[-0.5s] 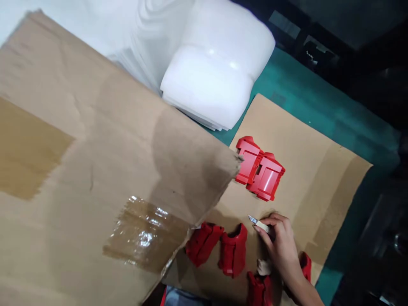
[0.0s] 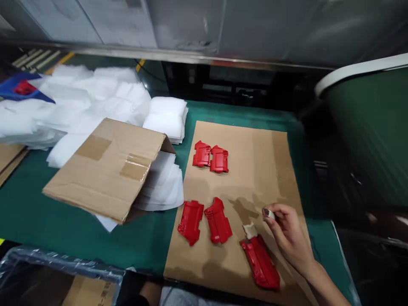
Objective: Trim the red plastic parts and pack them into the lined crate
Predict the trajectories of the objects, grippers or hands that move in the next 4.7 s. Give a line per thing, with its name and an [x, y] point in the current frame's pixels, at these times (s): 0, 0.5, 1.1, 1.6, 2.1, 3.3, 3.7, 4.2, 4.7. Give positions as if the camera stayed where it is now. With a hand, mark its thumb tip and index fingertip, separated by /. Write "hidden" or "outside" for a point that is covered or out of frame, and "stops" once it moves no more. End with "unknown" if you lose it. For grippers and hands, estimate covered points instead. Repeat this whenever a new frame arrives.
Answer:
utility knife: [268, 214] outside outside [312, 266] [328, 273] outside outside outside outside
red plastic housing half: [290, 229] [290, 229] [290, 229] [287, 231] [299, 239] outside outside outside outside
right hand: [267, 218]/[265, 210] outside/[242, 305] outside [303, 260]/[294, 263] [314, 256]/[309, 269] outside outside outside outside

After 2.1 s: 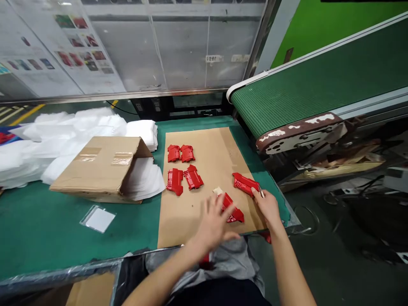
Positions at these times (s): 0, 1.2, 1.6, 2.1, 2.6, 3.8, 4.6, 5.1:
utility knife: [261, 193] [242, 263] [249, 271] [252, 259] [227, 217] [265, 237] [266, 255] [250, 273]
red plastic housing half: [246, 184] [198, 301] outside [206, 304] [203, 274] [179, 216] [183, 217] [183, 217]
red plastic housing half: [232, 210] [232, 210] [232, 210] [232, 210] [232, 210] [232, 210] [228, 230] [221, 280]
left hand: [234, 233]/[230, 200] [185, 262]/[220, 268] [189, 268]/[221, 269] [190, 267]/[226, 267] [193, 242]/[219, 243] [204, 210]/[205, 193] [228, 248]/[233, 219] outside/[187, 233]
right hand: [251, 186]/[255, 199] [200, 268]/[204, 258] [209, 274]/[211, 263] [212, 253]/[215, 245] [216, 219]/[216, 221] [261, 239]/[260, 238] [250, 253]/[251, 240] [237, 252]/[227, 234]

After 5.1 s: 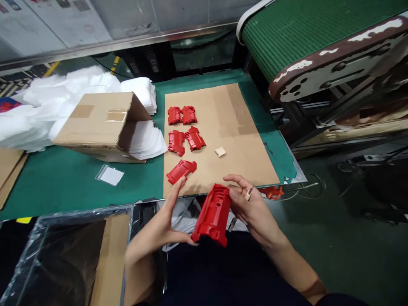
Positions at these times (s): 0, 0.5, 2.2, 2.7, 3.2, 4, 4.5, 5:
utility knife: [241, 208] [225, 193] [244, 214] [243, 217] [238, 211] [224, 205] [227, 208] [229, 209]
red plastic housing half: [213, 215] [180, 249] hidden hidden hidden [196, 213] [191, 213] [187, 213]
left hand: [194, 235]/[181, 179] [202, 231]/[186, 210] unknown
right hand: [229, 189]/[222, 180] [223, 194]/[218, 192] [189, 248]/[214, 230] [191, 245]/[212, 226] [187, 247]/[211, 230] [184, 246]/[198, 229] [188, 235]/[201, 226] [188, 244]/[205, 232]

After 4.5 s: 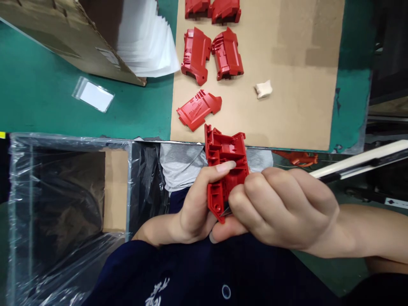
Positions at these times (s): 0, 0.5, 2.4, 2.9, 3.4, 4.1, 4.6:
utility knife: [322, 175] [323, 178] [276, 182] [282, 125] [284, 99] [236, 202] [293, 123]
red plastic housing half: [219, 167] [212, 166] [211, 156] [193, 158] [173, 155] [146, 151] [126, 144]
right hand: [222, 203]/[234, 187] [221, 217]/[240, 197] [215, 214]/[206, 217] [272, 120]/[272, 130] [276, 99]/[267, 94] [210, 200]/[210, 205] [269, 110]/[264, 116]

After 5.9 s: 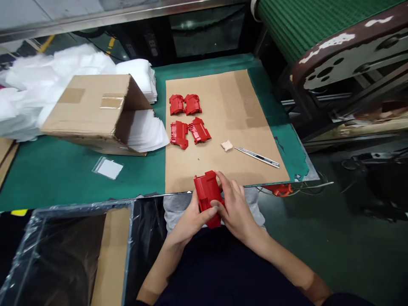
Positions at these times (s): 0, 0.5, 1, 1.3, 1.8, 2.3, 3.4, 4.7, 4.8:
red plastic housing half: [209, 195] [209, 212] [199, 215] [206, 216] [216, 220] [217, 225] [204, 202] [199, 173] [200, 172]
red plastic housing half: [204, 204] [197, 219] [189, 223] [196, 222] [206, 226] [208, 240] [198, 215] [197, 180] [198, 179]
small beige pad: [227, 145] [227, 145] [227, 145] [227, 145] [227, 145] [227, 145] [227, 145] [220, 149] [220, 153]
left hand: [216, 206]/[210, 181] [209, 225]/[213, 202] [194, 227]/[205, 203] [212, 236]/[209, 191] [216, 231]/[222, 203] [183, 206]/[210, 196] [167, 182]/[183, 168] [193, 175]/[195, 162] [191, 172]/[197, 164]

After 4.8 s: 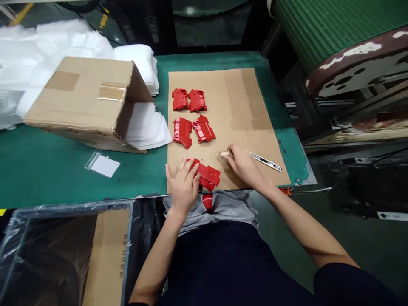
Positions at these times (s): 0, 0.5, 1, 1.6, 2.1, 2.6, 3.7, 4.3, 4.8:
small beige pad: [225, 154] [217, 164] [219, 170] [218, 166] [220, 171] [217, 172] [214, 172] [217, 168] [219, 169]
left hand: [198, 174]/[203, 165] [200, 159]/[208, 156] [201, 159]/[208, 160] [201, 159]/[208, 160] [200, 160]/[207, 160] [200, 161]/[206, 161] stops
right hand: [225, 155]/[224, 155] [219, 167]/[217, 169] [218, 167]/[217, 171] [218, 166]/[218, 171] [218, 168]/[218, 171] [216, 169]/[216, 173] [216, 172]/[216, 176] [219, 170]/[221, 175] [218, 170]/[219, 175]

